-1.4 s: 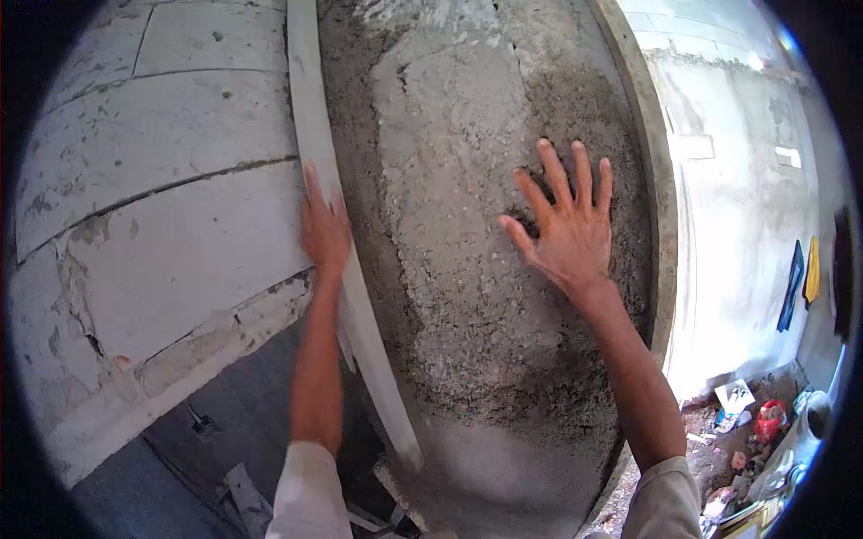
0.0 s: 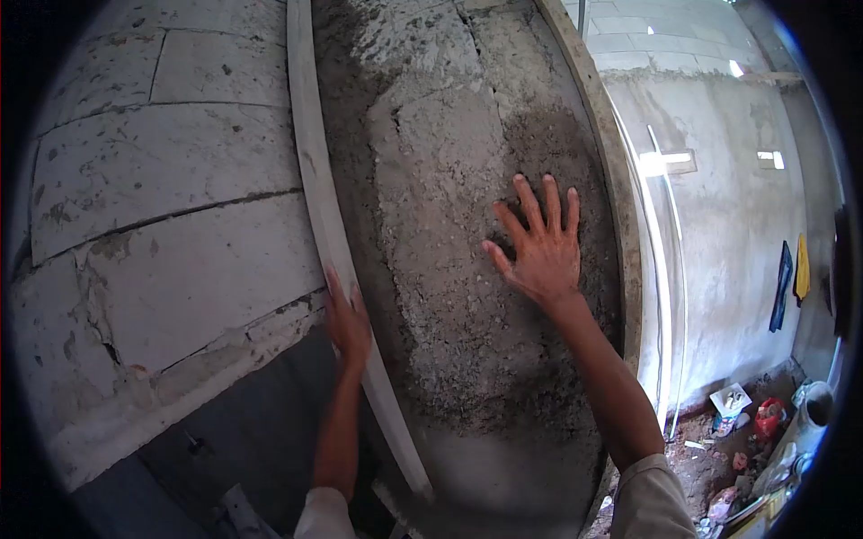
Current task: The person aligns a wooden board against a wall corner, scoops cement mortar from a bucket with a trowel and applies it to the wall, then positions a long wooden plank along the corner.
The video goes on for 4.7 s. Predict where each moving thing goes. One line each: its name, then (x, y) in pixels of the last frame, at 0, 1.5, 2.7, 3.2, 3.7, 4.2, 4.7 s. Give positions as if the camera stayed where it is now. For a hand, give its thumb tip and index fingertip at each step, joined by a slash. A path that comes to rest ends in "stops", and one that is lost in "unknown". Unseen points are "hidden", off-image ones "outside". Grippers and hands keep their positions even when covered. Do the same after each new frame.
long pale straightedge board: (321, 202) (340, 237) (356, 283) (371, 316) (357, 320) (327, 285) (246, 165)
left hand: (355, 282)/(327, 261) (373, 332)/(346, 315) (371, 339)/(345, 325) (361, 256)/(336, 234) (391, 411)/(368, 402) (381, 385)/(337, 371) (321, 272)/(253, 237)
right hand: (493, 239)/(503, 202) (490, 242)/(503, 209) (491, 247)/(512, 212) (491, 246)/(510, 208) (491, 243)/(514, 203) (520, 226)/(527, 197) (379, 124)/(410, 102)

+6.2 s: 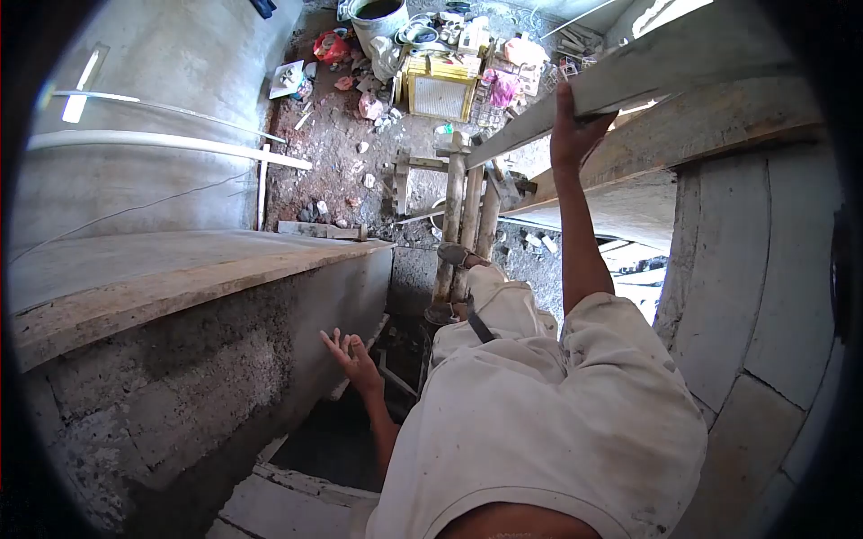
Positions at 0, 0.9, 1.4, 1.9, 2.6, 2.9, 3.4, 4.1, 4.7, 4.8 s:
long pale straightedge board: (607, 88) (671, 105) (402, 236) (402, 236) (402, 236) (402, 236) hidden hidden hidden hidden
left hand: (354, 334)/(322, 330) (390, 328)/(370, 322) (325, 359)/(317, 344) (391, 360)/(365, 351) (503, 372)/(506, 396) (531, 359)/(543, 374) (521, 387)/(525, 384) (487, 368)/(494, 364) (483, 372)/(488, 369) (483, 371)/(488, 369)
right hand: (555, 85)/(595, 87) (607, 102)/(633, 117) (533, 209)/(540, 197) (491, 226)/(469, 213) (395, 287)/(367, 292) (425, 323)/(404, 330) (429, 404)/(436, 401) (450, 396)/(447, 399) (455, 396)/(455, 392) (459, 371)/(460, 367)

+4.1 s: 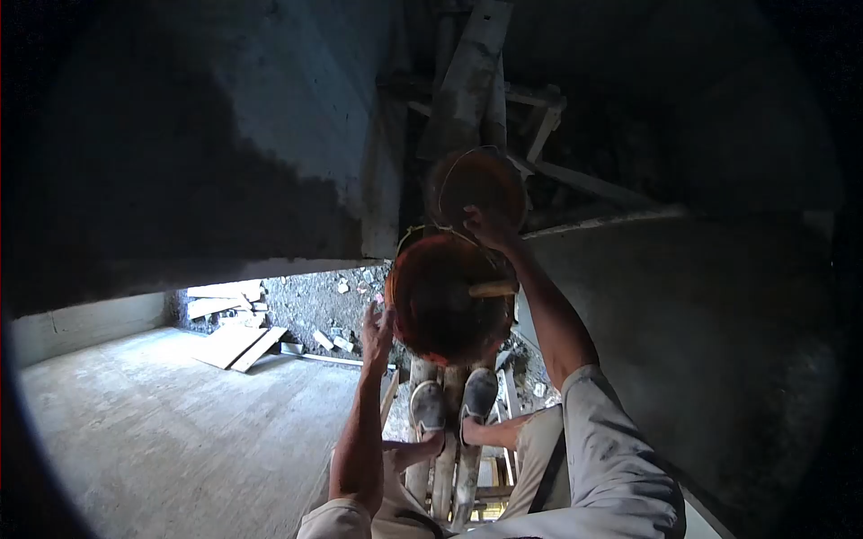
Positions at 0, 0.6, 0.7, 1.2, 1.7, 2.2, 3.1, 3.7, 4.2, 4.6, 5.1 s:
orange mortar bucket with yellow handle: (450, 296) (449, 301) (444, 304) (447, 310) (442, 314) (461, 340) (473, 329) (480, 335) (475, 326) stops
wooden-handled trowel: (475, 290) (475, 290) (456, 291) (468, 296) hidden hidden (490, 346) (502, 336) (487, 354) (478, 332) (500, 313)
left hand: (391, 304)/(376, 297) (397, 288)/(386, 285) (397, 291)/(387, 284) (406, 315)/(399, 307) (404, 329)/(388, 315) (432, 330)/(426, 312) (435, 324)/(429, 308) (443, 330)/(437, 312) (434, 322)/(428, 307) (433, 322)/(429, 307) (441, 322)/(433, 304)
right hand: (463, 217)/(467, 203) (458, 233)/(458, 243) (455, 301)/(452, 305) (485, 298)/(481, 292) (489, 305)/(484, 297) (502, 320)/(502, 310) (497, 365)/(494, 358) (508, 360)/(505, 347) (494, 364)/(490, 351) (488, 355)/(482, 334) (508, 336)/(508, 329)

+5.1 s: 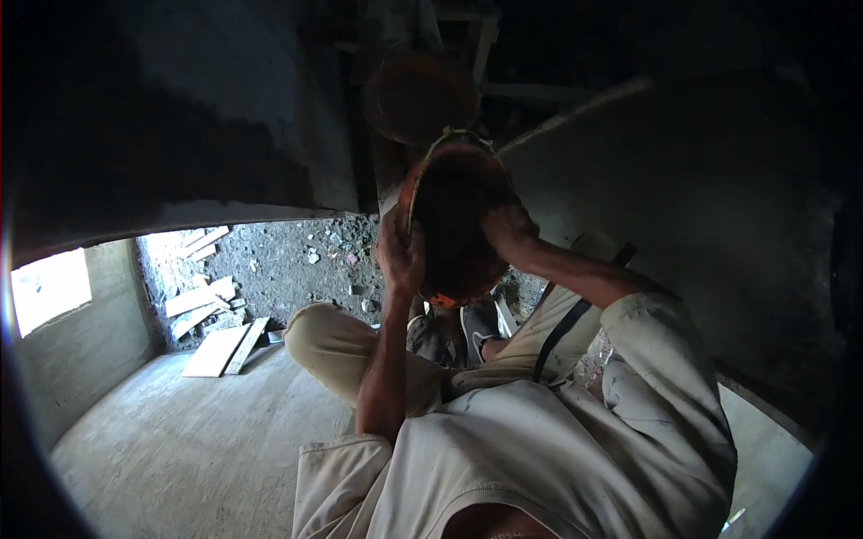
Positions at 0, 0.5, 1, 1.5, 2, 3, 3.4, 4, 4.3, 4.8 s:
orange mortar bucket with yellow handle: (456, 220) (450, 217) (453, 220) (412, 210) (412, 209) (365, 494) hidden hidden hidden hidden
wooden-handled trowel: (479, 216) (473, 227) (474, 229) (447, 186) (476, 201) hidden hidden hidden hidden hidden
left hand: (412, 222)/(397, 204) (406, 225)/(393, 209) (408, 224)/(395, 210) (352, 211)/(343, 201) (355, 209)/(360, 218) (182, 532)/(131, 480) unknown
right hand: (494, 231)/(492, 223) (471, 256)/(468, 244) (487, 250)/(486, 253) (519, 242)/(502, 214) (514, 266)/(508, 236) unknown

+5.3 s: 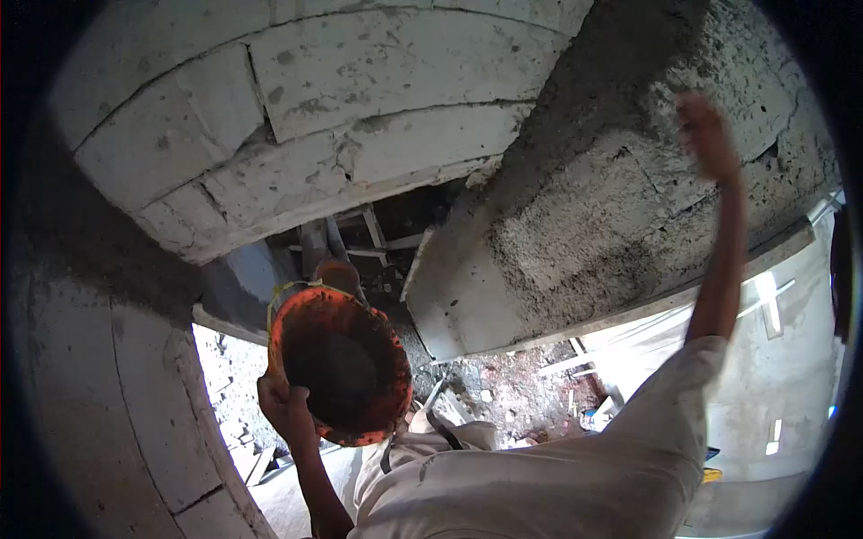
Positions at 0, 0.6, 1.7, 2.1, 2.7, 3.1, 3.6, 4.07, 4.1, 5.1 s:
orange mortar bucket with yellow handle: (340, 364) (351, 360) (321, 362) (339, 361) (368, 358) (361, 355) (335, 357) (325, 350) (331, 347) (380, 330)
wooden-handled trowel: (688, 88) (407, 333) (476, 72) hidden (414, 336) (391, 357) (357, 217) hidden hidden (404, 349)
left hand: (301, 386)/(282, 388) (326, 366)/(311, 369) (279, 386)/(257, 392) (300, 377)/(277, 378) (341, 366)/(330, 366) (321, 366)/(303, 367) (283, 375)/(258, 377) (280, 369)/(258, 369) (284, 364)/(262, 362) (338, 340)/(322, 337)
right hand: (679, 116)/(675, 96) (450, 341)/(438, 330) (610, 154)/(574, 116) (779, 82)/(774, 73) (445, 342)/(436, 329) (434, 367)/(431, 346) (553, 250)/(526, 174) (777, 89)/(772, 79) (799, 103)/(793, 92) (444, 364)/(438, 339)

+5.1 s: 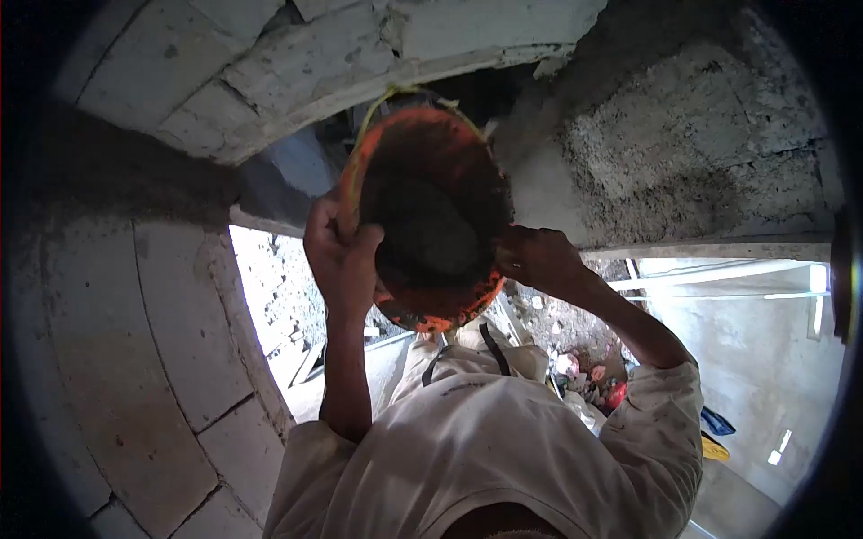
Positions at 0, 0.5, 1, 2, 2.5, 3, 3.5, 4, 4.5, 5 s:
orange mortar bucket with yellow handle: (426, 216) (374, 218) (379, 207) (475, 232) (427, 243) (424, 258) (455, 269) (440, 272) (406, 244) (377, 224)
wooden-handled trowel: (456, 243) outside hidden (477, 271) (461, 278) (806, 211) (495, 251) (444, 277) (439, 237) hidden
left hand: (373, 228)/(353, 224) (309, 242)/(279, 250) (323, 228)/(294, 234) (440, 242)/(430, 223) (365, 260)/(342, 238) (366, 271)/(353, 263) (415, 281)/(402, 276) (393, 284)/(372, 283) (351, 260)/(327, 260) (333, 245)/(313, 246)
right hand: (501, 264)/(497, 234) (692, 24)/outside unknown

